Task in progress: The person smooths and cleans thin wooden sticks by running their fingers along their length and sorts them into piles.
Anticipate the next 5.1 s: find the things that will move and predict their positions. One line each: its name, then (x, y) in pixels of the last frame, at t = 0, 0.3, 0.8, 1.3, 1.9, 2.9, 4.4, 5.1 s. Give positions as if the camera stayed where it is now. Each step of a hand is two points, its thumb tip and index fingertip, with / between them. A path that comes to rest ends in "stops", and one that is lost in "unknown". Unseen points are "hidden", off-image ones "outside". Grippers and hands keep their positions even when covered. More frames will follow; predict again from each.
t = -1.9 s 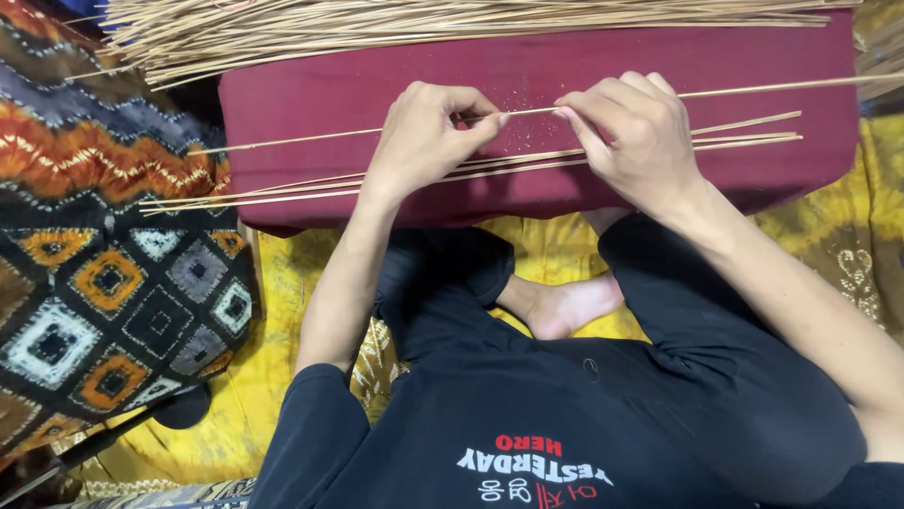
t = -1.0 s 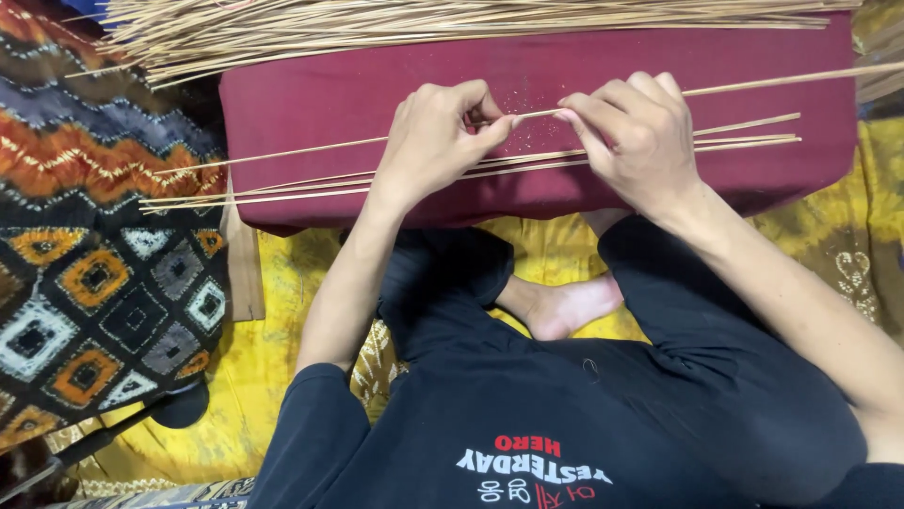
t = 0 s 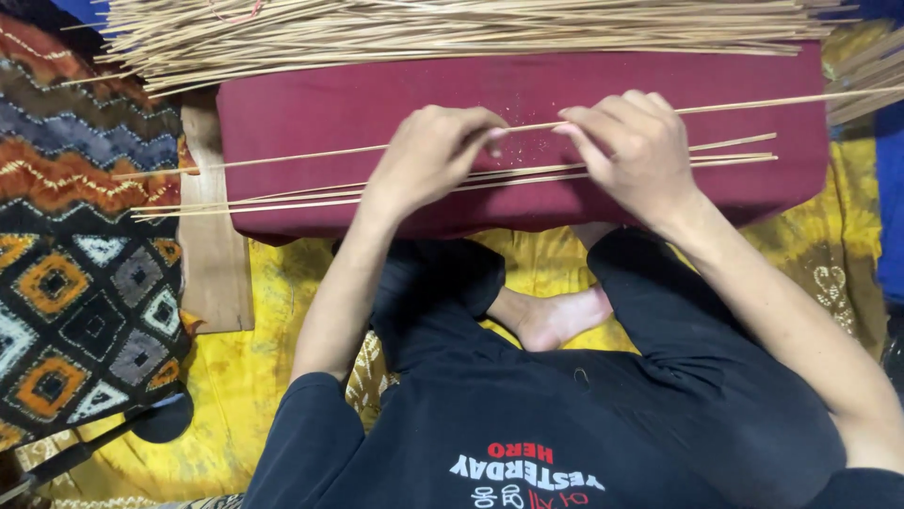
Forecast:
thin wooden stick: (497, 130) (441, 136) (308, 170) (283, 161) (304, 175) (329, 172) (447, 163) hidden
small bunch of thin wooden sticks: (463, 181) (463, 181) (463, 181) (463, 181) (463, 181) (463, 181) (454, 163) (476, 168)
left hand: (489, 137)/(503, 139) (476, 137)/(499, 139) (501, 152)/(532, 151) (481, 148)/(507, 141) (500, 143)/(508, 128) (511, 156)/(517, 136) (479, 170)/(477, 155) (473, 176)/(468, 169)
right hand: (567, 125)/(567, 118) (557, 133)/(559, 127) (554, 147)/(554, 138) (577, 134)/(576, 125) (609, 109)/(612, 87) (567, 142)/(568, 104) (569, 160)/(571, 153) (570, 154)/(572, 144)

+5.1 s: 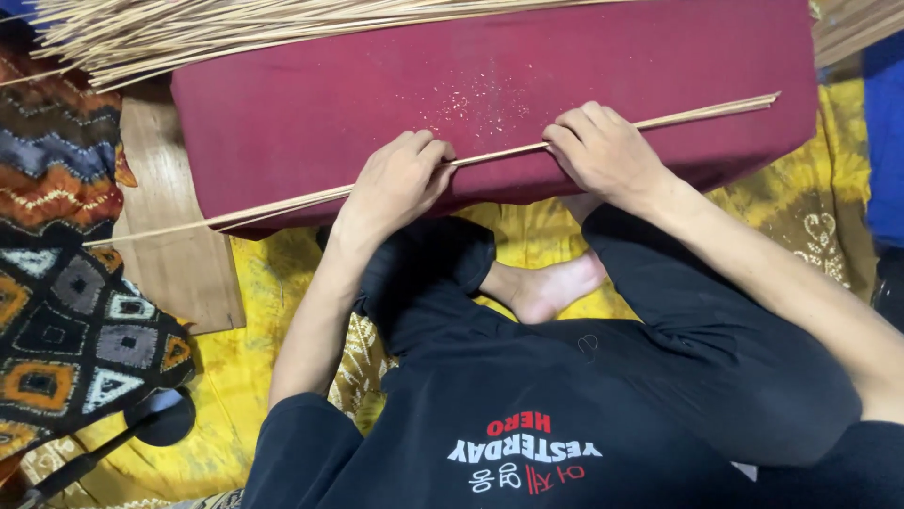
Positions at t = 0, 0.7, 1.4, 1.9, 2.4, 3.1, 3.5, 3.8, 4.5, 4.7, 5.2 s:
small bunch of thin wooden sticks: (449, 164) (454, 147) (431, 147) (434, 164) stops
thin wooden stick: hidden hidden hidden hidden (451, 23) (454, 25) (416, 52) (322, 117) (308, 137) (307, 134) (293, 142)
left hand: (450, 168)/(444, 162) (442, 150)/(454, 149) (445, 152)/(456, 143) outside (439, 15)/(438, 3) (473, 21)/(485, 3) (442, 43)/(455, 36) (464, 110)/(477, 94) (431, 132)/(445, 116) (432, 129)/(445, 118) (500, 134)/(511, 129)
right hand: (549, 139)/(551, 128) (566, 138)/(535, 114) (561, 142)/(548, 124) (578, 17)/outside (588, 12)/outside (598, 37)/(578, 16) (640, 35)/(624, 15) (607, 86)/(591, 76) (616, 104)/(599, 90) (615, 103)/(599, 92) (561, 122)/(552, 118)

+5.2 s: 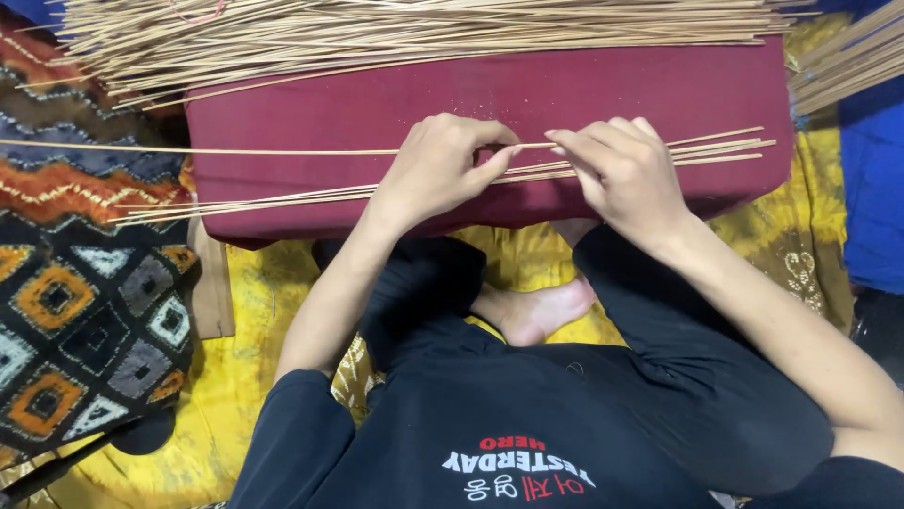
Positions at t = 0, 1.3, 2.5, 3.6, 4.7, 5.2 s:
thin wooden stick: (304, 151) (274, 155) (236, 176) (304, 164) (425, 152) (462, 152)
left hand: (504, 155)/(515, 151) (483, 138)/(501, 128) (523, 160)/(507, 160) (523, 152)/(531, 149) (512, 149)/(530, 144) (499, 151)/(513, 151)
right hand: (562, 146)/(554, 142) (587, 116)/(567, 113) (560, 142)/(549, 140) (559, 155)/(538, 133) (560, 156)/(546, 145) (556, 157)/(543, 147)

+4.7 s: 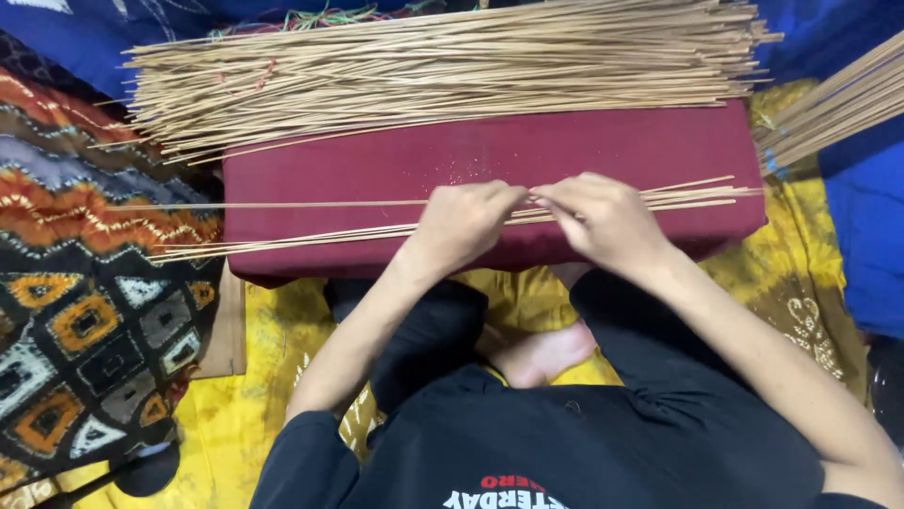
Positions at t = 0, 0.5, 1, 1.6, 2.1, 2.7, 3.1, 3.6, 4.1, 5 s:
thin wooden stick: (431, 202) (464, 202) (529, 202) (549, 201) (538, 189) (517, 191) (519, 193) (517, 189) (516, 182) (524, 190)
left hand: (508, 199)/(523, 195) (497, 201)/(509, 201) (486, 204)/(501, 201) (498, 212)/(500, 215) (473, 201)/(492, 196) (466, 199)/(475, 200) (474, 200)/(470, 202) (478, 198)/(476, 197) (480, 198)/(492, 174) (482, 190)/(485, 189)
right hand: (551, 204)/(538, 195) (547, 205)/(535, 197) (542, 209)/(535, 200) (538, 214)/(524, 200) (550, 191)/(541, 187) (543, 190)/(538, 191) (537, 193)/(533, 194) (545, 190)/(537, 192) (546, 182)/(539, 186) (550, 190)/(539, 194)

